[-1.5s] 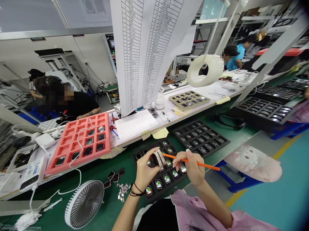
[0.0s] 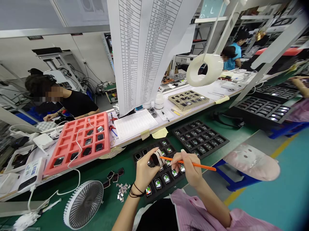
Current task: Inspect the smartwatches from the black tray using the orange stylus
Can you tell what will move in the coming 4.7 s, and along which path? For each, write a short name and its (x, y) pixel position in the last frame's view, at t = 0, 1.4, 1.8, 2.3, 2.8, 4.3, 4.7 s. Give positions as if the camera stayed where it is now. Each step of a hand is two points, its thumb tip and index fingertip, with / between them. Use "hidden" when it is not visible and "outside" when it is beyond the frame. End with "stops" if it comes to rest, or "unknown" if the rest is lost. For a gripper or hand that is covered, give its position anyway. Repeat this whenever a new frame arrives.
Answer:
orange stylus: (189, 164) (180, 160) (180, 159) (182, 158) (174, 154) hidden (169, 141)
silver smartwatch: (156, 159) (160, 154) (160, 156) (155, 153) (147, 151) (153, 151) (153, 151)
silver smartwatch: (160, 157) (163, 157) (165, 159) (166, 153) (166, 153) (160, 147) (160, 147)
left hand: (162, 162)/(158, 149) (163, 163)/(164, 158) (164, 163)/(160, 151) (160, 160)/(148, 145) (151, 152)/(145, 145) (139, 163)/(139, 164) (137, 165)/(140, 166)
right hand: (182, 153)/(169, 166) (164, 158)/(177, 162) (167, 154)/(178, 161) (168, 153)/(179, 160) (165, 150)/(172, 155) unknown

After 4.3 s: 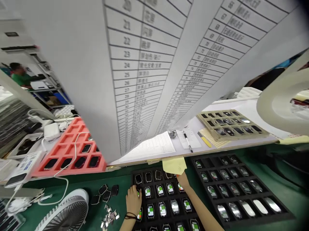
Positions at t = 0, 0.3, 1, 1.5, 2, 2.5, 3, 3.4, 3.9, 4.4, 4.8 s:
orange stylus: hidden (184, 176) (172, 221) outside outside outside outside outside (251, 215) (239, 209) (237, 210)
silver smartwatch: (139, 193) (137, 195) (131, 197) outside outside outside outside outside (189, 208) (187, 205) (193, 214)
silver smartwatch: hidden (178, 177) (160, 212) outside outside outside outside outside (225, 209) (216, 206) (217, 211)
left hand: (137, 190)/(137, 189) (134, 191)/(137, 193) (127, 191)/(133, 190) outside/(133, 214) outside/(146, 217) outside/(186, 227) outside/(191, 223) outside/(195, 225) (202, 224)/(183, 188) (199, 214)/(183, 186) (196, 218)/(187, 192)

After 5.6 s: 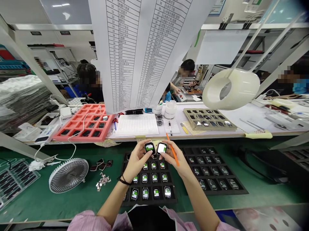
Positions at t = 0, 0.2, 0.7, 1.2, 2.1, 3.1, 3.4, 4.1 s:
silver smartwatch: (150, 149) (149, 152) (149, 152) (150, 149) (149, 151) (150, 147) (150, 146) (155, 153)
left hand: (152, 151)/(150, 141) (149, 148)/(151, 144) (148, 147)/(150, 144) (153, 151)/(150, 141) (155, 152)/(152, 144) (154, 149)/(152, 140) (149, 145)/(151, 138) (158, 159)/(158, 146)

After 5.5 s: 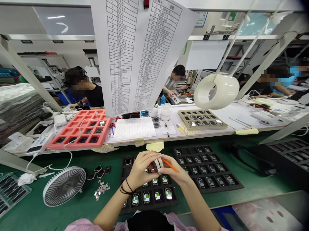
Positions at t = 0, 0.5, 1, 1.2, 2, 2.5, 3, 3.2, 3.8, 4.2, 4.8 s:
orange stylus: (170, 165) (173, 155) (185, 166) (186, 167) (185, 167) (183, 169) (185, 167) (184, 165) (183, 166) (184, 171) (185, 170)
silver smartwatch: (156, 166) (154, 162) stops
silver smartwatch: (160, 164) (158, 161) stops
left hand: (157, 168)/(163, 157) (156, 165)/(158, 153) (154, 164)/(156, 149) (154, 164)/(156, 150) (152, 164)/(155, 150) (151, 164)/(155, 150) (151, 164)/(154, 150) (151, 165)/(154, 150) stops
right hand: (158, 170)/(153, 157) (168, 155)/(160, 147) (185, 157)/(168, 167) (186, 156)/(169, 167) (182, 157)/(166, 167) (179, 158)/(165, 169) (182, 156)/(167, 168) (181, 155)/(167, 166) (179, 155)/(165, 167) (182, 160)/(166, 172) (180, 157)/(166, 172)

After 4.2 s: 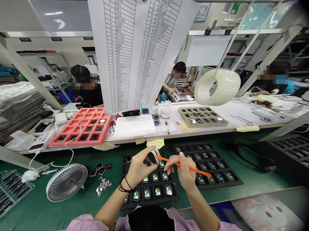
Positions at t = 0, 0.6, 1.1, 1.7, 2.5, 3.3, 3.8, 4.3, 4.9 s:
orange stylus: (184, 166) (184, 165) (183, 164) (170, 158) (174, 158) (172, 157) (167, 159) (165, 152) (148, 164)
silver smartwatch: (154, 157) (153, 157) (153, 157) (151, 154) (155, 154) (140, 146) (128, 163) (128, 168) hidden
left hand: (153, 162)/(156, 147) (152, 162)/(156, 148) (152, 162)/(155, 148) (153, 157)/(155, 145) (161, 161)/(155, 146) (146, 151)/(139, 140) (130, 160)/(130, 159) (126, 166)/(129, 166) (135, 168)/(135, 164)
right hand: (181, 156)/(166, 168) (179, 153)/(166, 167) (178, 153)/(164, 166) (154, 158)/(166, 156) (163, 152)/(169, 159) (159, 155)/(169, 158) (160, 155)/(165, 159) (160, 149)/(161, 147) (147, 161)/(147, 163)

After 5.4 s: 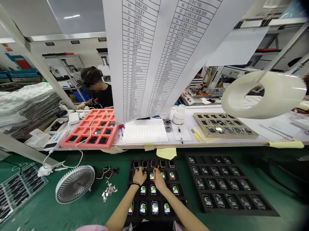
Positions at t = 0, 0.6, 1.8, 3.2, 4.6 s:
orange stylus: (156, 173) (156, 174) (181, 170) (187, 171) (185, 172)
silver smartwatch: (144, 175) (144, 174) (160, 169) (162, 170) (160, 168)
silver smartwatch: (152, 176) (152, 176) (170, 168) (174, 169) (171, 169)
left hand: (145, 173)/(144, 170) (147, 173)/(145, 172) (159, 164)/(159, 161) (162, 165)/(162, 162) (161, 165)/(158, 159)
right hand: (154, 172)/(151, 171) (153, 169)/(151, 172) (171, 165)/(170, 162) (175, 168)/(173, 163) (173, 173)/(171, 163)

